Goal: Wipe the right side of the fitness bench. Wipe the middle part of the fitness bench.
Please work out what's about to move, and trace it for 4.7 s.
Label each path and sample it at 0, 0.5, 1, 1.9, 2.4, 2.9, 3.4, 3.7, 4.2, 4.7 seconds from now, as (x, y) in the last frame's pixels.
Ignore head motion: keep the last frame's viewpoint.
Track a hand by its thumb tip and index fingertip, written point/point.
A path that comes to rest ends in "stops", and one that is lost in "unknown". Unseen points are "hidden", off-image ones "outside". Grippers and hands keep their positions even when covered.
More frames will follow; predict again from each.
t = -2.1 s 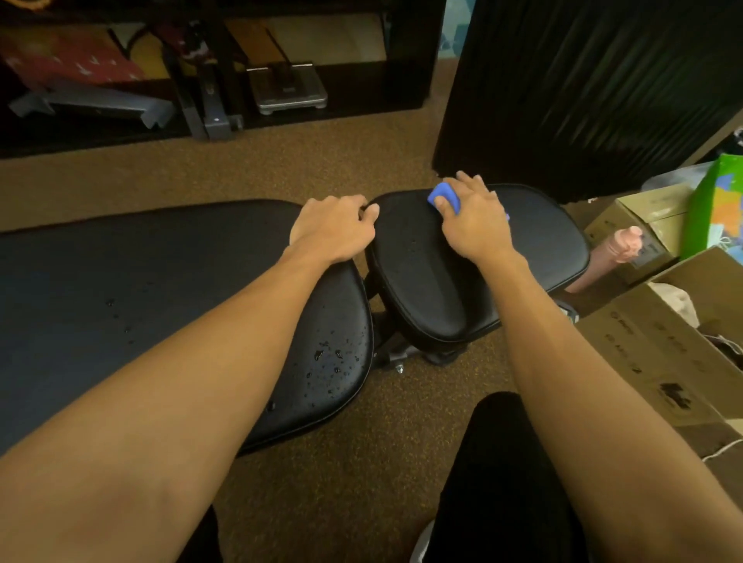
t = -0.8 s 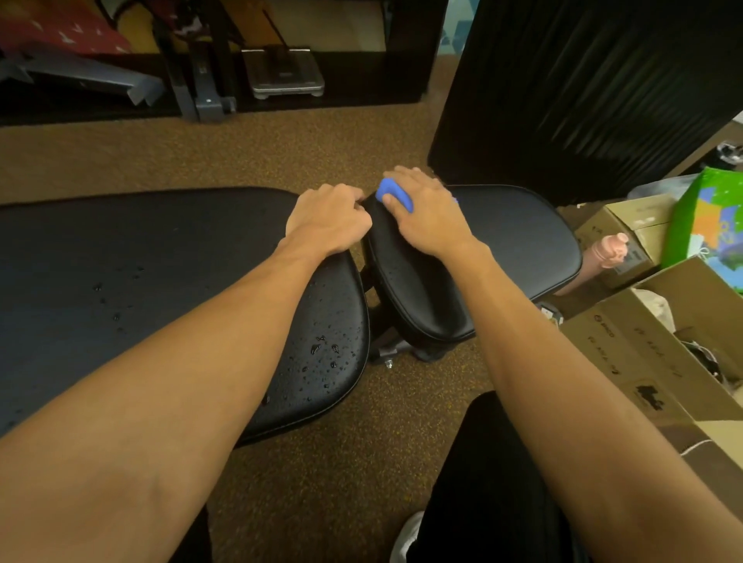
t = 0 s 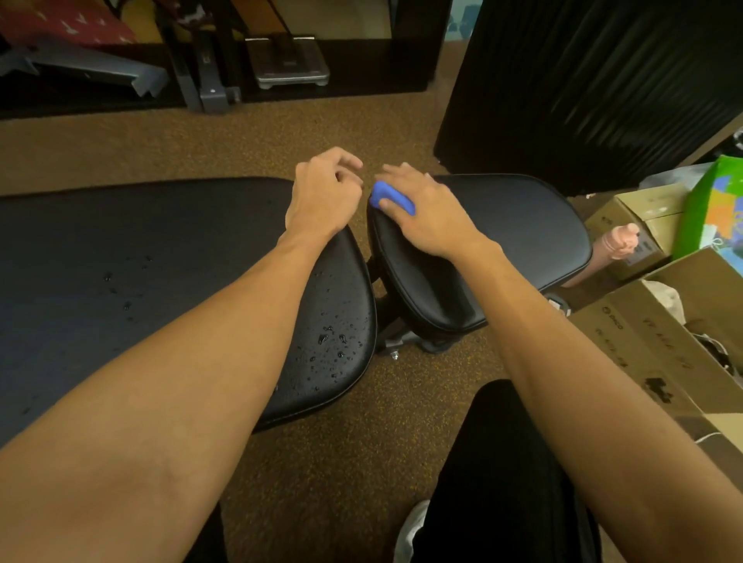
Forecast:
blue cleaning cloth: (394, 196) (430, 230) (425, 217) (406, 263) (383, 214) (387, 242) (364, 203) (374, 178) (490, 168) (405, 170)
left hand: (343, 181)/(362, 172) (363, 192)/(377, 187) (367, 190)/(378, 186) (360, 183)/(375, 180) (340, 177)/(354, 164) (321, 182)/(330, 180) (306, 176)/(321, 171) stops
right hand: (383, 203)/(379, 177) (418, 234)/(411, 205) (414, 221)/(412, 191) (393, 270)/(384, 238) (373, 219)/(373, 191) (386, 244)/(390, 209) (358, 215)/(363, 193) (365, 181)/(387, 178) (488, 160)/(495, 182) (402, 166)/(407, 173)

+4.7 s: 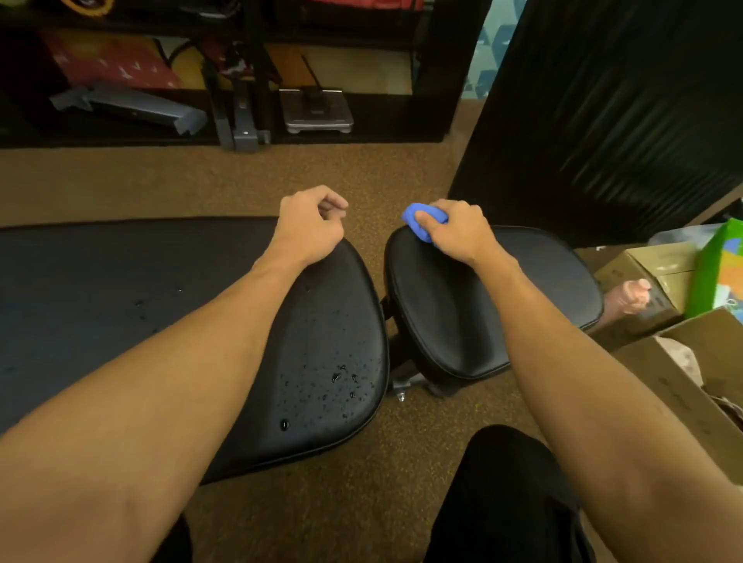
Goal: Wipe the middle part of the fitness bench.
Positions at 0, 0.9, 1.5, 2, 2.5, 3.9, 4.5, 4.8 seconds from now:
blue cleaning cloth: (423, 218) (324, 238) (295, 237) (303, 228) (280, 212) (284, 241) (275, 265) (296, 255)
left hand: (328, 220)/(346, 211) (219, 222)/(221, 212) stops
right hand: (420, 214)/(424, 220) (314, 240)/(322, 225) (286, 243)/(291, 217) (293, 232)/(297, 216) (271, 214)/(282, 201) (275, 245)/(277, 215) (263, 275)/(258, 240) (289, 265)/(291, 232)

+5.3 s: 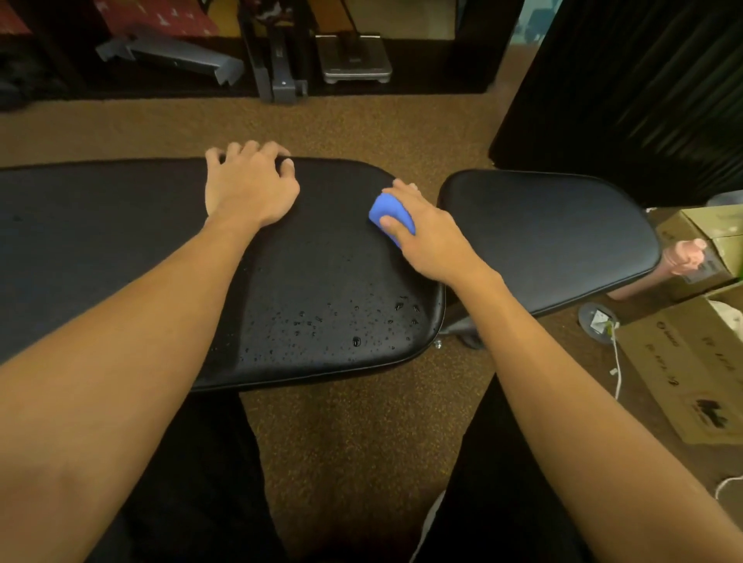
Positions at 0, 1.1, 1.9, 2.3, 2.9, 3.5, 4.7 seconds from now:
blue cleaning cloth: (391, 215) (384, 232) (371, 226) (354, 209) (338, 225) (380, 230) (409, 255)
right hand: (384, 219)/(387, 189) (378, 240)/(377, 207) (362, 228)/(357, 198) (347, 212)/(343, 185) (331, 232)/(324, 200) (374, 239)/(373, 205) (399, 257)/(399, 225)

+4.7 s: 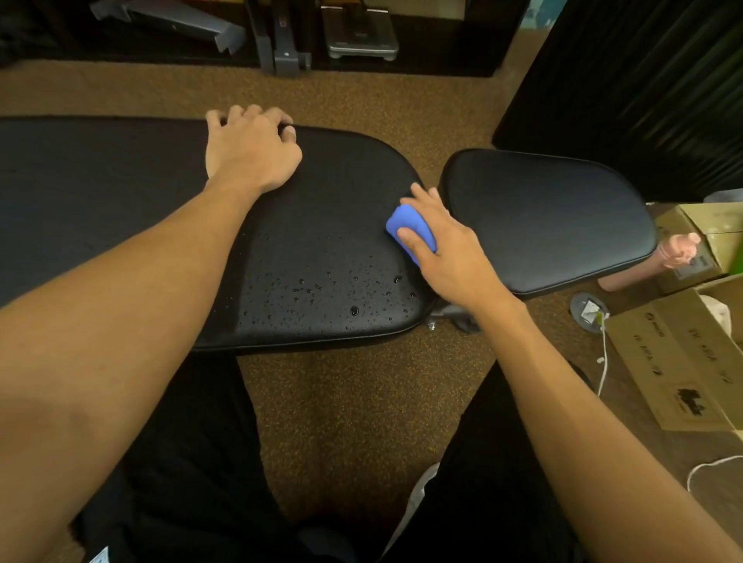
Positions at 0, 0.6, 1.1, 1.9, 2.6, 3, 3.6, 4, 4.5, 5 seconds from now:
blue cleaning cloth: (411, 229) (404, 261) (402, 232) (356, 226) (343, 220) (327, 221) (343, 195) (340, 173) (301, 166) (321, 156)
left hand: (287, 129)/(284, 124) (288, 130)/(284, 125) (287, 130)/(283, 124) (287, 130)/(284, 126) (286, 130)/(284, 125) (283, 132)/(284, 123) (249, 135)/(241, 113) (259, 128)/(252, 115) stops
right hand: (401, 230)/(402, 199) (397, 265)/(394, 229) (395, 233)/(394, 204) (347, 233)/(345, 198) (335, 229)/(333, 192) (320, 229)/(314, 194) (338, 201)/(339, 170) (334, 178)/(339, 149) (295, 174)/(295, 141) (313, 161)/(315, 125)

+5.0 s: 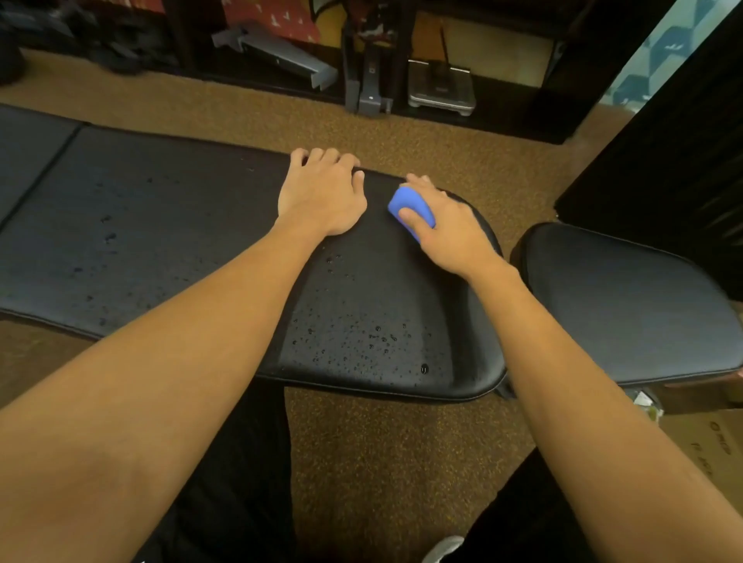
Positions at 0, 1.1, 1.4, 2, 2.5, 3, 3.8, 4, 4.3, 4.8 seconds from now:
blue cleaning cloth: (411, 208) (398, 221) (430, 301) (489, 329) (468, 362) (483, 341) (427, 352) (448, 323) (455, 325) (418, 353)
right hand: (404, 212)/(411, 178) (391, 227)/(393, 194) (422, 309)/(412, 269) (482, 329)/(491, 295) (463, 365)/(470, 327) (482, 339)/(501, 308) (422, 355)/(427, 314) (443, 324)/(453, 290) (451, 325)/(464, 293) (415, 357)/(426, 315)

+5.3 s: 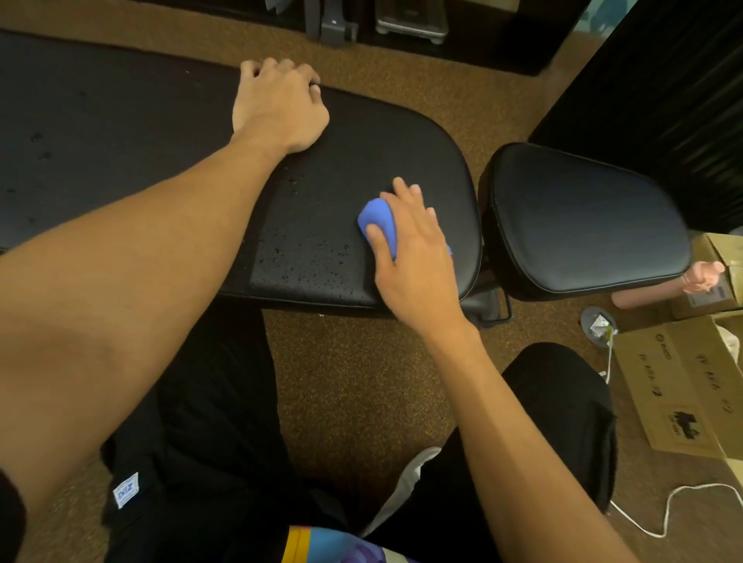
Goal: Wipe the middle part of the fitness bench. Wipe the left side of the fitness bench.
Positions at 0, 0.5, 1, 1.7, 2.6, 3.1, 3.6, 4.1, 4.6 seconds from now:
blue cleaning cloth: (378, 224) (358, 253) (380, 216) (351, 291) (397, 277) (433, 228) (439, 264) (465, 266) (455, 294)
left hand: (312, 86)/(307, 77) (313, 85)/(308, 77) (310, 86)/(307, 79) (312, 86)/(308, 79) (315, 90)/(312, 78) (319, 93)/(312, 70) (292, 184)/(276, 139) (250, 200)/(230, 145) (255, 199)/(232, 147)
right hand: (372, 226)/(382, 194) (351, 258)/(348, 215) (374, 215)/(378, 181) (344, 297)/(337, 250) (393, 280)/(394, 238) (428, 226)/(455, 198) (420, 270)/(461, 239) (469, 240)/(464, 267) (466, 259)/(438, 278)

